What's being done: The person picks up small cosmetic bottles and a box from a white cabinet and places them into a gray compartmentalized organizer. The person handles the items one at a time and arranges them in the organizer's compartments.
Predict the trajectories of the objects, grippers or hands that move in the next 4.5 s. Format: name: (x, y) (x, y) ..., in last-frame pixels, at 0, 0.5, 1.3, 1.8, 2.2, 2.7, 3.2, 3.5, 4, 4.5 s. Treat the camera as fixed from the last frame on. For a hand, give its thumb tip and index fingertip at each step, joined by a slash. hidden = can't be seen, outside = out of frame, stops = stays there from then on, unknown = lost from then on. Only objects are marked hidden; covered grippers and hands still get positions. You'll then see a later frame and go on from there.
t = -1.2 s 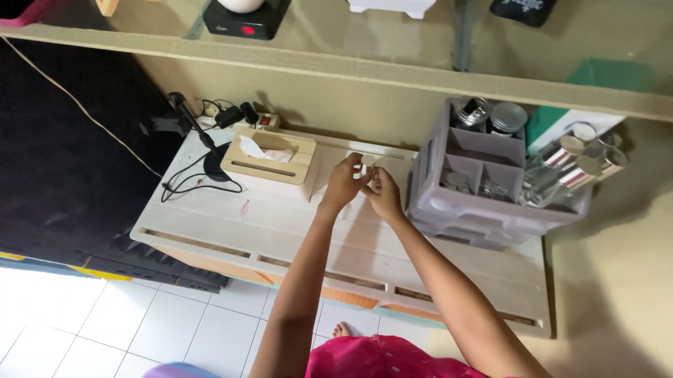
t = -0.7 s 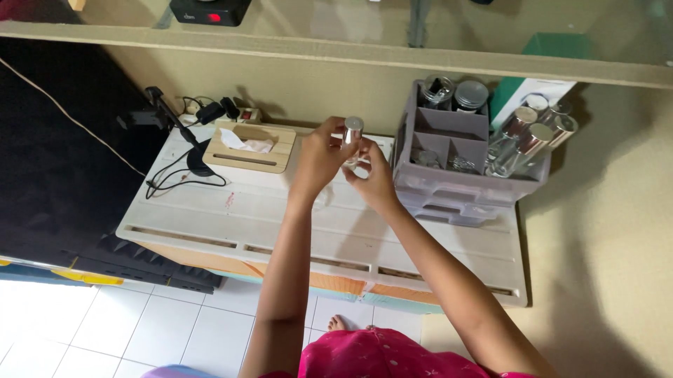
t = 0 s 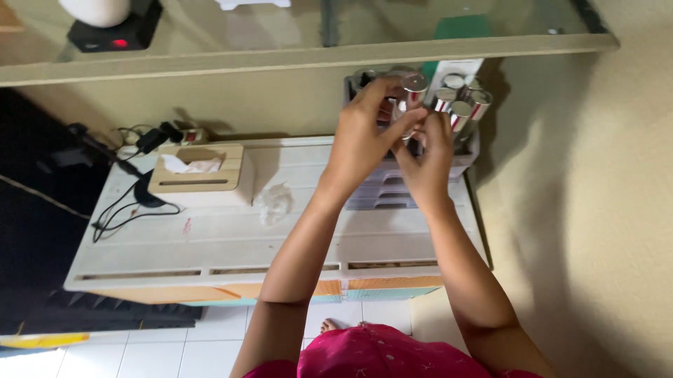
clear glass bottle with silver cap: (411, 102) (497, 108) (474, 130) (469, 127) (459, 128) (462, 121) stops
left hand: (422, 113)/(403, 82) (454, 135)/(441, 112) (450, 140)/(436, 119) (446, 140)/(436, 117) (442, 140)/(432, 119) (445, 139)/(433, 118) (444, 138)/(430, 126) (445, 137)/(429, 127) (445, 139)/(425, 109) (439, 138)/(423, 109)
right hand: (388, 134)/(408, 117) (471, 129)/(509, 110) (458, 139)/(485, 127) (453, 138)/(478, 124) (450, 145)/(470, 126) (452, 148)/(486, 119) (452, 135)/(490, 104) (452, 134)/(476, 103) (448, 143)/(487, 94) (450, 142)/(498, 95)

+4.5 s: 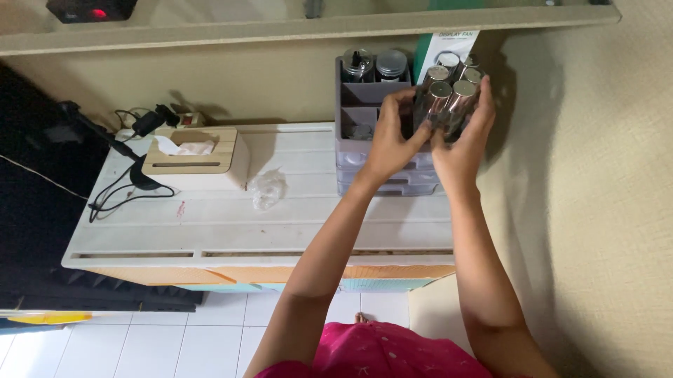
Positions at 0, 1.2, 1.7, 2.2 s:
left hand: (429, 122)/(413, 92) (394, 147)/(391, 129) (374, 184)/(372, 166) (332, 240)/(328, 227)
right hand: (441, 127)/(489, 75) (424, 151)/(466, 107) (394, 186)/(415, 149) (367, 226)/(375, 207)

